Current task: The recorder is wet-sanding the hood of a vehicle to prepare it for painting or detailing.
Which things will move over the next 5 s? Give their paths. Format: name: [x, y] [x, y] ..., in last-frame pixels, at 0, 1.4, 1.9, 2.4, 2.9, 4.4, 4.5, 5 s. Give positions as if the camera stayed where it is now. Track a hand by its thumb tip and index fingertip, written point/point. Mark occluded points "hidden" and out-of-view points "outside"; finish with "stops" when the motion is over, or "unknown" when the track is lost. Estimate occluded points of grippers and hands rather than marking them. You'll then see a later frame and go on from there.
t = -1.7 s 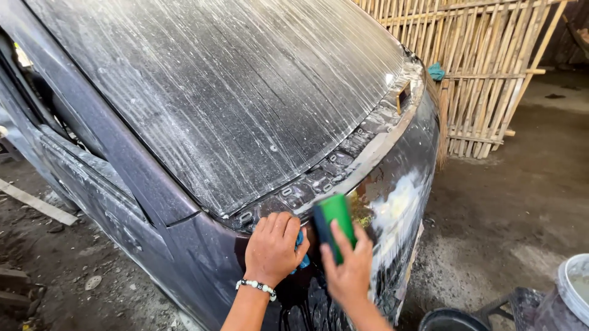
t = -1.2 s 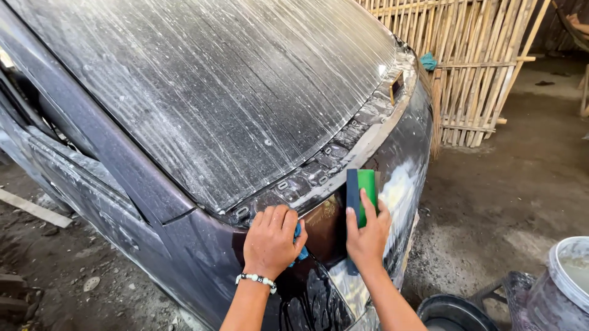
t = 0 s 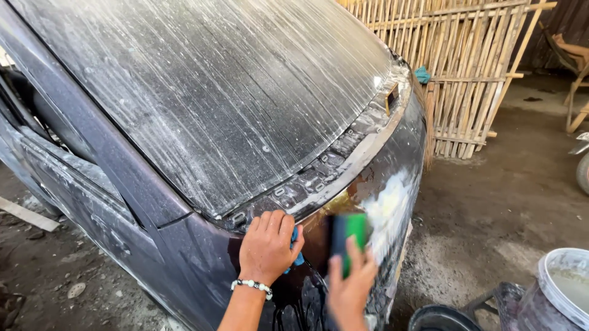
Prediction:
green and blue sanding block: [348, 248] [303, 214] [299, 215] [303, 229] [354, 193] [340, 185] [361, 160] [371, 166]
blue cloth: [295, 250] [270, 235] [264, 233] [270, 238] [319, 231] [319, 224] [319, 223] [325, 226]
left hand: [299, 224]/[288, 222] [264, 224]/[255, 211] [258, 225]/[242, 214] [268, 222]/[252, 212] [322, 219]/[317, 204] [320, 215]/[314, 198] [320, 215]/[315, 199] [319, 209]/[317, 197]
right hand: [340, 253]/[357, 235] [290, 238]/[291, 208] [293, 243]/[292, 215] [296, 243]/[297, 214] [344, 201]/[352, 180] [331, 198]/[335, 174] [345, 168]/[353, 149] [351, 175]/[360, 156]

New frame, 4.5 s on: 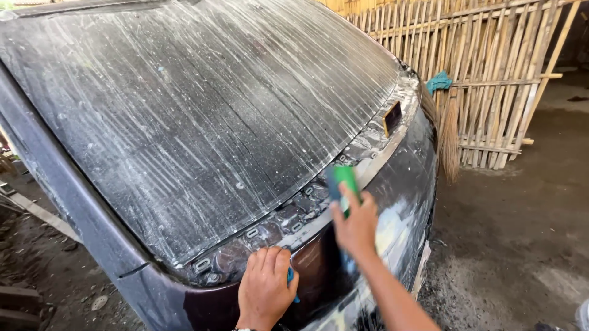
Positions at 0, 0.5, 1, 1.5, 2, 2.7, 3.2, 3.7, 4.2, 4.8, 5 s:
green and blue sanding block: [346, 204] [357, 211] [347, 222] [375, 192] [373, 201] [329, 236] [341, 225] [367, 219] [358, 225] [385, 183] [389, 187]
blue cloth: [291, 281] [294, 288] [299, 283] [318, 265] [333, 250] [260, 298] [264, 313] [269, 310] [275, 302] [303, 275] [312, 267]
left hand: [294, 270]/[287, 253] [290, 265]/[286, 253] [301, 267]/[293, 251] [355, 209]/[353, 203] [327, 236]/[332, 208] [260, 287]/[263, 269] [263, 291]/[260, 267] [266, 288]/[263, 264] [273, 280]/[271, 261] [370, 193]/[368, 190] [381, 176]/[380, 169]
right hand: [328, 212]/[337, 191] [334, 221]/[345, 199] [337, 225]/[348, 203] [366, 190]/[379, 173] [360, 200]/[372, 184] [324, 233]/[335, 212] [326, 229]/[337, 208] [348, 218]/[361, 202] [346, 229]/[360, 209] [377, 182]/[388, 166] [381, 182]/[393, 168]

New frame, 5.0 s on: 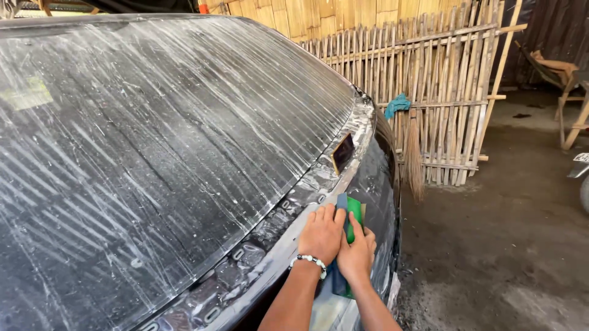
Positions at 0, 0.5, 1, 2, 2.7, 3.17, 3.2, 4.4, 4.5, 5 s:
green and blue sanding block: [350, 235] [335, 243] [348, 232] [314, 260] [332, 280] [351, 273] [354, 265] [365, 263] [345, 277] [353, 273]
blue cloth: outside outside [279, 323] [284, 319] [286, 318] [286, 317] [285, 315] [289, 320] [289, 317] [290, 312]
left hand: [338, 226]/[336, 218] [273, 305]/[272, 294] [276, 310]/[270, 287] [281, 311]/[275, 287] [283, 309]/[275, 288] stops
right hand: [340, 230]/[352, 212] [325, 246]/[335, 225] [329, 232]/[340, 214] [306, 263]/[316, 237] [320, 276]/[333, 247] [331, 258]/[339, 231] [334, 250]/[342, 224] [344, 238]/[354, 217] [332, 256]/[342, 231] [330, 251]/[342, 225]

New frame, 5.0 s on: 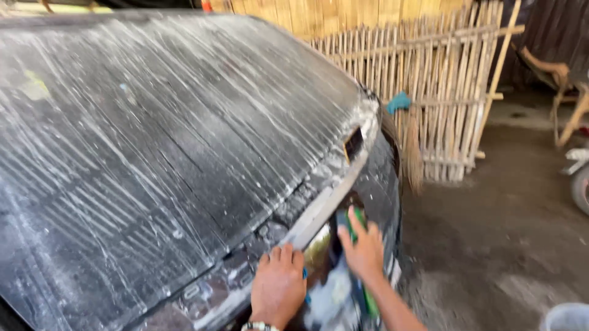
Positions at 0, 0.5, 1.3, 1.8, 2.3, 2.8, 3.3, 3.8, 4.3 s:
green and blue sanding block: [358, 254] [362, 262] [358, 276] [369, 247] [358, 263] [348, 232] [365, 215] [354, 220] [352, 228]
blue cloth: [306, 283] [311, 293] [311, 290] [334, 252] [351, 226] [319, 268] [321, 267] [324, 269] [331, 274]
left hand: [301, 278]/[295, 262] [305, 276]/[299, 263] [305, 276]/[302, 262] [347, 221]/[346, 213] [347, 205]/[347, 197] [313, 257]/[309, 240] [316, 259]/[311, 238] [318, 257]/[316, 245] [324, 264]/[323, 252]
right hand: [338, 234]/[348, 212] [344, 237]/[357, 216] [348, 249]/[362, 230] [357, 241]/[368, 220] [348, 266]/[355, 245] [335, 220]/[342, 200] [349, 194]/[358, 180] [343, 208]/[353, 189] [341, 217]/[349, 197]

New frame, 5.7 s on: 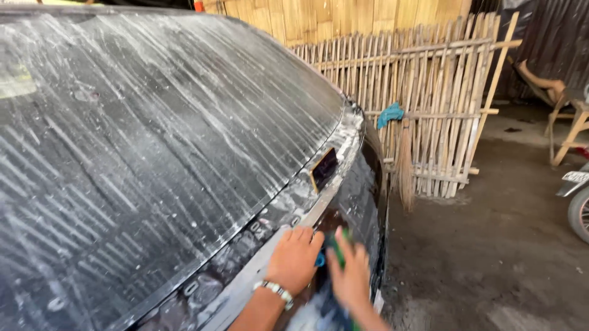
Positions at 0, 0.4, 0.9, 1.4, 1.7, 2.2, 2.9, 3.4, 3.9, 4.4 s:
green and blue sanding block: [342, 267] [348, 272] [360, 263] [354, 265] [356, 279] [368, 261] [372, 268] [352, 288] [335, 285] [352, 242]
blue cloth: [318, 259] [278, 318] [279, 323] [280, 322] [286, 329] [284, 321] [285, 326] [308, 306] [335, 213] [295, 302]
left hand: [314, 262]/[316, 243] [277, 330]/[274, 290] outside/[275, 293] [279, 328]/[273, 291] outside/[278, 299] outside/[280, 298] outside/[282, 300] [301, 298]/[299, 282] [333, 222]/[332, 195] [289, 295]/[289, 283]
right hand: [330, 258]/[340, 234] [335, 249]/[346, 228] [342, 242]/[355, 221] [340, 248]/[350, 225] [346, 261]/[356, 237] [351, 242]/[362, 221] [356, 239]/[367, 219] [340, 283]/[352, 257] [330, 306]/[339, 281] [335, 223]/[343, 203]

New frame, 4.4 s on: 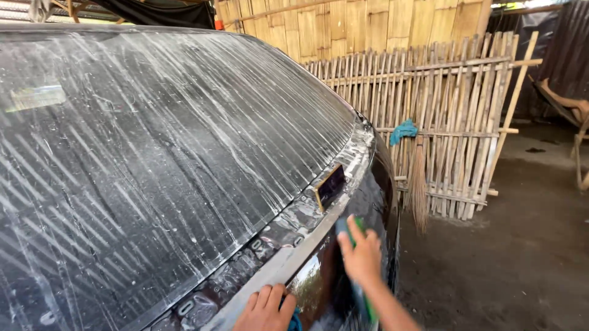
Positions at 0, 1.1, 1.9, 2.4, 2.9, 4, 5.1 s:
green and blue sanding block: [356, 259] [365, 265] [349, 312] [366, 289] [360, 300] [361, 307] [365, 282]
blue cloth: [294, 320] [294, 327] outside outside outside outside outside
left hand: [287, 312]/[289, 299] outside/[285, 307] outside/[295, 311] outside/[296, 313] outside/[297, 310] outside/[299, 306] outside/[296, 310]
right hand: [339, 239]/[348, 218] [349, 234]/[360, 217] [345, 304]/[356, 274] [351, 294]/[365, 264] [353, 299]/[366, 268] [351, 305]/[360, 273] [351, 281]/[365, 255]

